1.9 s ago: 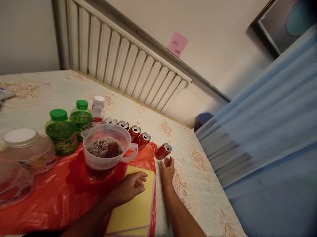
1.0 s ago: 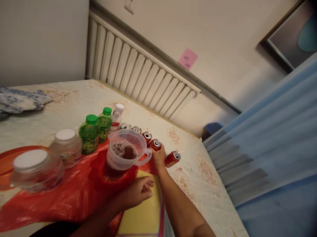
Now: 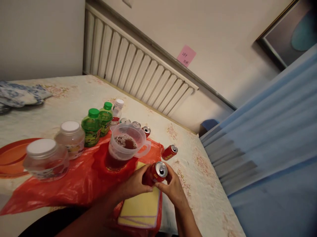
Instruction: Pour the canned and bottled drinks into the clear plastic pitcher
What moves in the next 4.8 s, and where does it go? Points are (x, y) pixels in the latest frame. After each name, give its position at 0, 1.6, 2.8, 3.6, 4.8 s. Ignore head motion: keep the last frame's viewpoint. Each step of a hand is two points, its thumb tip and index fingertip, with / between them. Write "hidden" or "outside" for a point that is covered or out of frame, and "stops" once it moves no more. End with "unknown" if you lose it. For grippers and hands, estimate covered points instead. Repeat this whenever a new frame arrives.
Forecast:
clear plastic pitcher: (124, 145) (124, 147) (174, 158) (166, 172) (166, 173)
red drink can: (157, 173) (142, 180) (135, 161) stops
left hand: (150, 189)/(156, 165) (135, 201)/(144, 171) (130, 176)/(136, 155) (131, 171)/(136, 152) (132, 172)/(137, 153)
right hand: (155, 184)/(160, 162) (149, 142)/(144, 153) (202, 142)/(208, 156) (188, 155)/(195, 169) (183, 153)/(193, 166)

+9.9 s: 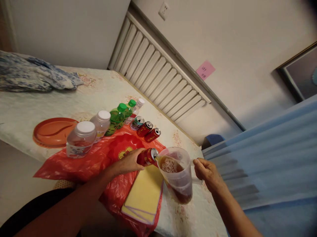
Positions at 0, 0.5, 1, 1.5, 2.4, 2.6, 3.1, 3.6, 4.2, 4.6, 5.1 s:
clear plastic pitcher: (176, 174) (175, 172) (169, 150) (141, 139) stops
red drink can: (148, 157) (147, 157) (145, 168) (146, 175) (167, 171) (170, 169) (170, 166) (173, 175) (184, 175) (186, 167) (185, 165)
left hand: (142, 167)/(148, 153) (142, 167)/(147, 152) (137, 187)/(147, 161) (139, 197)/(149, 170) (156, 186)/(164, 166) (162, 184)/(165, 167) (163, 181)/(166, 166) (162, 187)/(170, 170) (163, 179)/(166, 169) (163, 178)/(164, 170) (161, 179)/(163, 171)
right hand: (192, 159)/(200, 172) (194, 160)/(200, 173) (196, 144)/(194, 155) (166, 136)/(162, 145) (165, 184)/(167, 171) (163, 182)/(167, 168) (162, 178)/(165, 168) (170, 185)/(170, 169) (181, 177)/(185, 171) (183, 167)/(188, 165) (178, 170)/(181, 168)

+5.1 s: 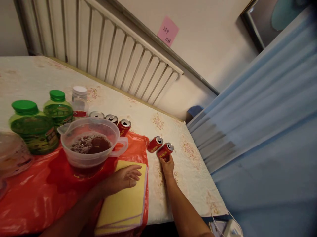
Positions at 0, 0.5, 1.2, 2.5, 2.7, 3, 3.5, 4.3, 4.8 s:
red drink can: (123, 128) (123, 128) (123, 128) hidden hidden (130, 129) (141, 157) (113, 193) (108, 195)
left hand: (136, 182)/(141, 168) (136, 182)/(141, 168) (137, 180)/(141, 169) (124, 186)/(131, 171) (123, 187)/(131, 171) (125, 186)/(132, 171) (131, 183)/(133, 160) (110, 213)/(122, 177) (104, 221)/(118, 180)

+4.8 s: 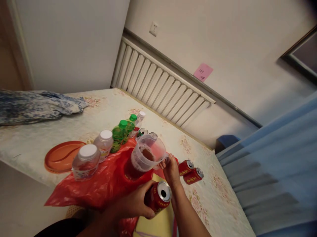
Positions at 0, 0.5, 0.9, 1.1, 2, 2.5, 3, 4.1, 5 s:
clear plastic pitcher: (146, 157) (146, 156) (145, 155) (156, 151) (193, 187) (190, 188) (187, 188) stops
red drink can: (158, 196) (160, 196) (159, 197) (158, 196) (155, 170) stops
left hand: (151, 219)/(160, 188) (152, 218)/(162, 188) (151, 220)/(161, 189) (152, 217)/(162, 186) (151, 182)/(156, 162) stops
right hand: (170, 154)/(164, 165) (169, 153)/(165, 164) (168, 148)/(169, 159) (182, 144)/(183, 156) (222, 169)/(228, 188) (214, 171)/(220, 191) (208, 168)/(212, 186) (204, 165)/(212, 183) (203, 164)/(211, 180)

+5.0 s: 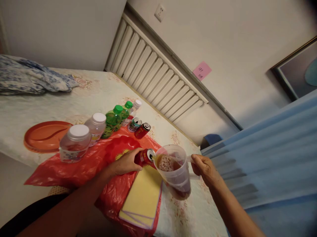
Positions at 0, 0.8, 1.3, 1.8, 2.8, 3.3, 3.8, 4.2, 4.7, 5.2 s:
clear plastic pitcher: (174, 171) (174, 171) (173, 171) (173, 171) (173, 171) (173, 171) (173, 171) (172, 171) (172, 162) (165, 143)
red drink can: (145, 157) (144, 158) (144, 158) (144, 158) (144, 158) (144, 158) (144, 158) (144, 158) (141, 151) (138, 161)
left hand: (141, 168)/(146, 151) (141, 168)/(146, 151) (141, 168)/(145, 152) (141, 168)/(146, 152) (140, 168)/(145, 153) (140, 168)/(145, 152) (140, 168)/(145, 152) (140, 168)/(145, 153) (139, 161)/(141, 146) (133, 176)/(138, 153)
right hand: (191, 154)/(196, 168) (190, 154)/(196, 168) (190, 154)/(196, 168) (189, 154)/(196, 167) (188, 154)/(195, 166) (188, 154)/(195, 167) (188, 154)/(195, 167) (188, 154)/(195, 167) (194, 149)/(197, 165) (190, 142)/(188, 153)

